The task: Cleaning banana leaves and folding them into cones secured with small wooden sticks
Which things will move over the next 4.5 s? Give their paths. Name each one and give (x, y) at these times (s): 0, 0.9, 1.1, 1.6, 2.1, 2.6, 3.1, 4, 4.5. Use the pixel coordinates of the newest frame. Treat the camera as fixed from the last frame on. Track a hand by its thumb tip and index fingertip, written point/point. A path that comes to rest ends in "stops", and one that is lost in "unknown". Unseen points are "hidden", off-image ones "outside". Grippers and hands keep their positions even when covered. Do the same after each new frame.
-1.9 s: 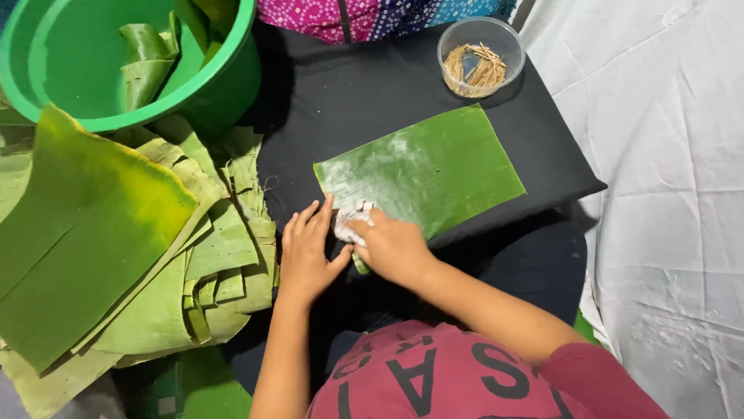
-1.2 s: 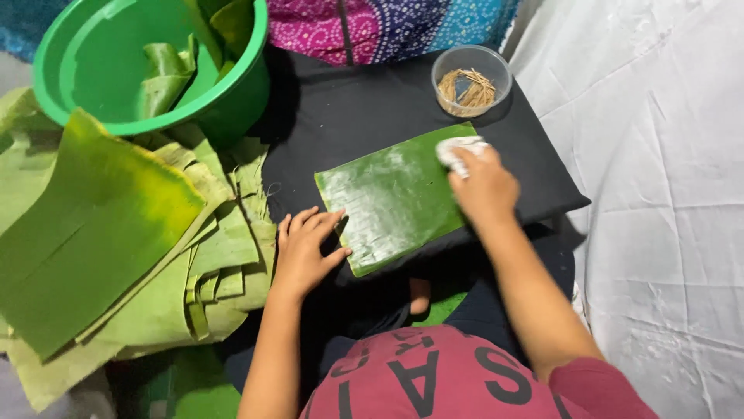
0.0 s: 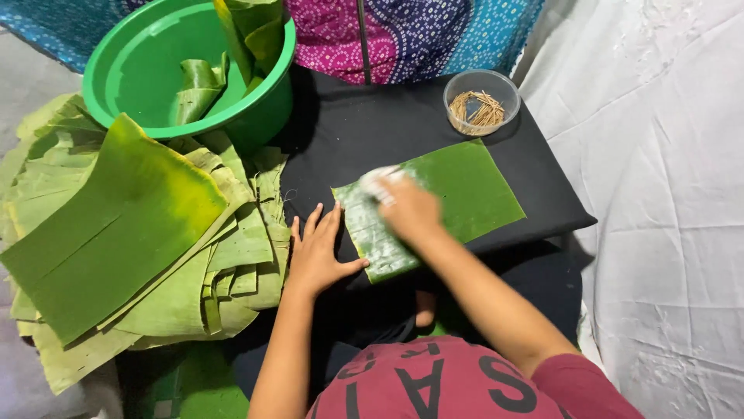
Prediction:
rectangular green banana leaf piece: (432, 207) (431, 209) (431, 210) (453, 234) (440, 230) (448, 230) (438, 230) (437, 230) (427, 232)
white checked cloth: (379, 183) (526, 143) (545, 158) (545, 158) (517, 146) (379, 210) (380, 197) (365, 224) (493, 176)
left hand: (368, 265)/(338, 202) (366, 265)/(371, 227) (381, 311)/(391, 250) (349, 271)/(355, 260) (358, 212)/(342, 195) (344, 215)/(348, 195) (340, 215)/(342, 206) stops
right hand: (385, 205)/(379, 182) (516, 174)/(524, 145) (495, 247)/(496, 188) (559, 225)/(549, 215) (513, 170)/(520, 141) (383, 232)/(381, 201) (381, 205)/(376, 199) (366, 243)/(357, 226) (489, 198)/(489, 178)

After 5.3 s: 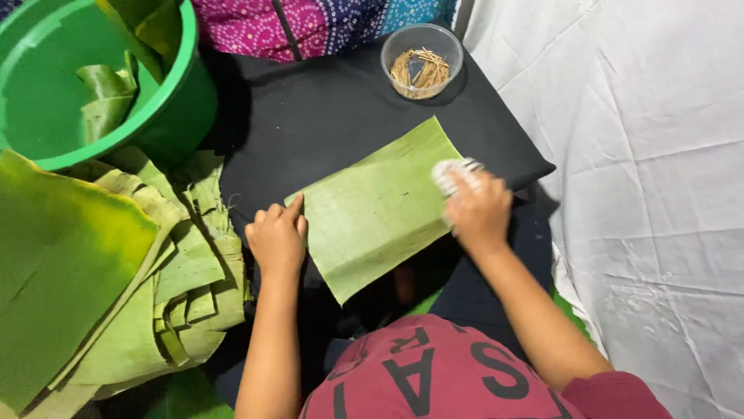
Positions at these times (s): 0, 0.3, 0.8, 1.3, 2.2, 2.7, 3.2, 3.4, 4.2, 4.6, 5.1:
rectangular green banana leaf piece: (381, 209) (390, 216) (376, 216) (380, 215) (347, 192) (326, 185) (327, 188) (336, 190) (361, 244) (347, 243) (359, 261)
white checked cloth: (456, 176) (491, 137) (499, 151) stops
left hand: (299, 215)/(301, 200) (298, 217)/(304, 206) (395, 383)/(399, 380) (370, 294)/(391, 240) (341, 274)/(314, 237) (330, 276)/(331, 263) (319, 289)/(324, 273) (300, 273)/(310, 266) (328, 296)/(288, 238) (299, 287)/(292, 250) (306, 277)/(305, 242)
right hand: (452, 200)/(450, 175) (482, 163)/(478, 136) (430, 152)/(411, 123) (425, 150)/(422, 116) (385, 310)/(390, 312) (378, 239)/(371, 228) (382, 262)/(367, 231) (383, 267)/(367, 244) (348, 257)/(334, 255) (354, 251)/(336, 242) (360, 264)/(349, 274)

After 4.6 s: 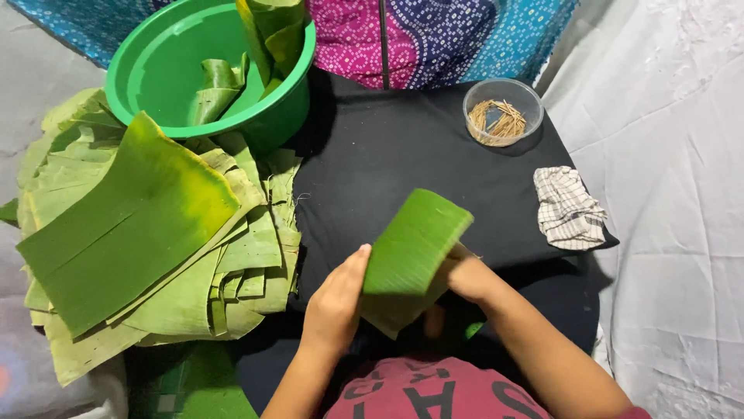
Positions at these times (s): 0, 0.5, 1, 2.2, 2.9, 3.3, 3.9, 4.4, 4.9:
rectangular green banana leaf piece: (413, 256) (428, 274) (427, 303) (413, 252) (413, 243) (408, 214) (423, 192) (452, 215) (417, 211)
white checked cloth: (568, 208) (568, 208) (568, 208) (568, 208) (568, 208) (568, 208) (568, 208) (568, 208) (558, 184)
left hand: (361, 286)/(366, 250) (373, 277)/(384, 245) (384, 315)/(388, 277) (362, 281)/(369, 258) (384, 283)/(375, 261) (366, 269)/(377, 252) (431, 251)/(413, 206) (478, 254)/(480, 238) (438, 231)/(429, 213)
right hand: (416, 265)/(399, 253) (429, 277)/(415, 285) (443, 281)/(439, 293) (451, 258)/(422, 176) (441, 199)/(428, 166) (467, 153)/(456, 134) (428, 247)/(434, 232) (480, 276)/(476, 228) (552, 198)/(564, 169)

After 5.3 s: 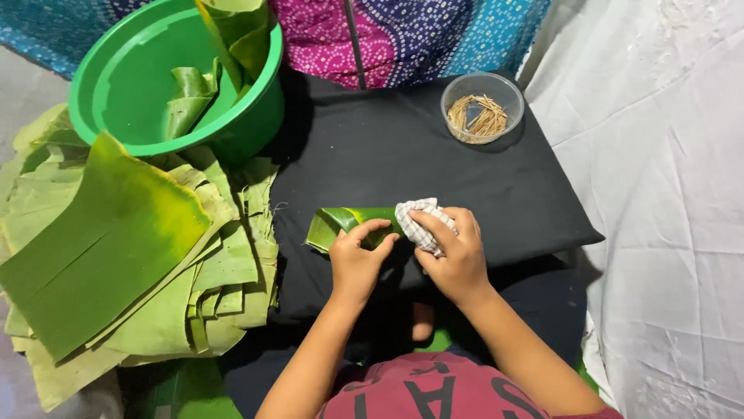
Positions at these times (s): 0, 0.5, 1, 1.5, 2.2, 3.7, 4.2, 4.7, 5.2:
rectangular green banana leaf piece: (363, 226) (338, 235) (337, 231) stops
white checked cloth: (423, 222) (426, 218) (424, 214) (438, 219) stops
left hand: (397, 239)/(387, 223) (370, 247)/(364, 232) (373, 247)/(366, 233) (370, 243)/(364, 230) (369, 241)/(364, 231) (370, 239)/(358, 222) (370, 241)/(362, 226) (353, 232)/(347, 217) (365, 235)/(358, 221)
right hand: (418, 244)/(410, 214) (412, 241)/(421, 207) (403, 236)/(412, 200) (390, 407)/(389, 412) (473, 122)/(464, 120) (400, 231)/(393, 227) (382, 231)/(382, 229) (377, 239)/(377, 237) (372, 236)/(378, 237)

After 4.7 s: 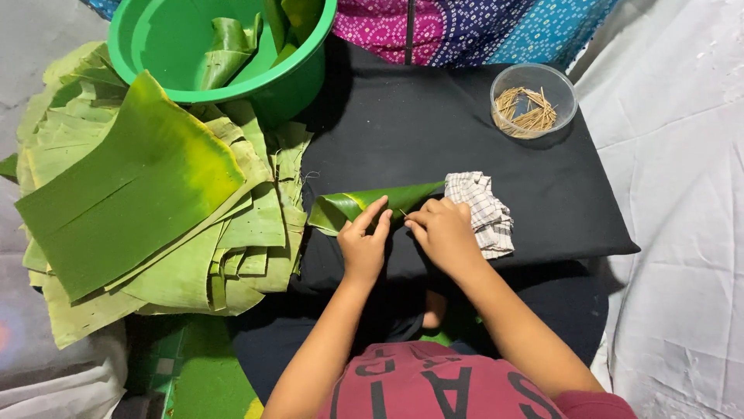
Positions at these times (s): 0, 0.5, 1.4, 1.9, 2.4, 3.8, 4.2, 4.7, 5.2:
rectangular green banana leaf piece: (370, 205) (374, 205) (373, 209) (372, 205) (359, 224) outside outside stops
glossy banana leaf with yellow edge: hidden hidden hidden hidden hidden hidden hidden (216, 213) (206, 194)
left hand: (388, 215)/(384, 199) (398, 219)/(393, 203) (392, 218)/(347, 186) (375, 220)/(329, 190) (403, 239)/(381, 205) (316, 30)/(312, 2) (259, 156)/(260, 139) (199, 239)/(200, 226) (184, 241)/(176, 228)
right hand: (409, 225)/(409, 222) (404, 220)/(410, 223) (401, 217)/(416, 209) (404, 219)/(411, 195) (393, 239)/(404, 205) outside (269, 122)/(258, 93) (252, 187)/(245, 186) (228, 137)/(222, 146)

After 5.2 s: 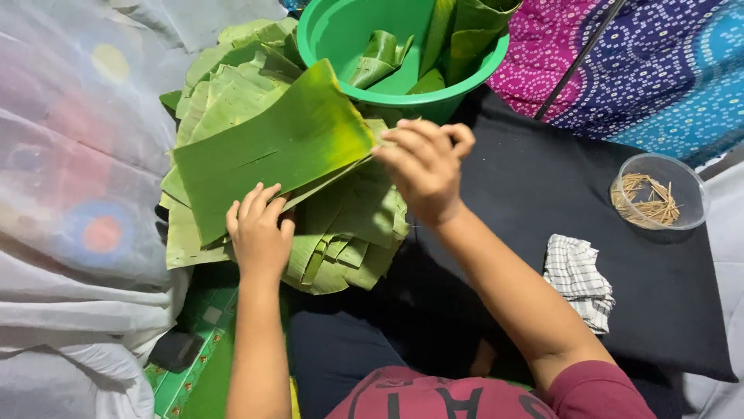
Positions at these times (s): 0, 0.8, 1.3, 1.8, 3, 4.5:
white checked cloth: (579, 280) (579, 280) (615, 300) (582, 320) (497, 288) (630, 271)
glossy banana leaf with yellow edge: (325, 184) (444, 221) (456, 254) (471, 252) (573, 285) (560, 290)
large banana leaf with yellow patch: (273, 149) (260, 164) stops
left hand: (285, 216)/(283, 203) (345, 187)/(334, 178) (382, 212)/(396, 196) (407, 219)/(399, 190) (476, 288)/(472, 248) (478, 299)/(475, 254)
right hand: (384, 147)/(374, 152) (591, 186)/(596, 167) (618, 290)/(625, 254) (562, 288)/(570, 270) (489, 282)/(496, 261) (630, 256)/(642, 252)

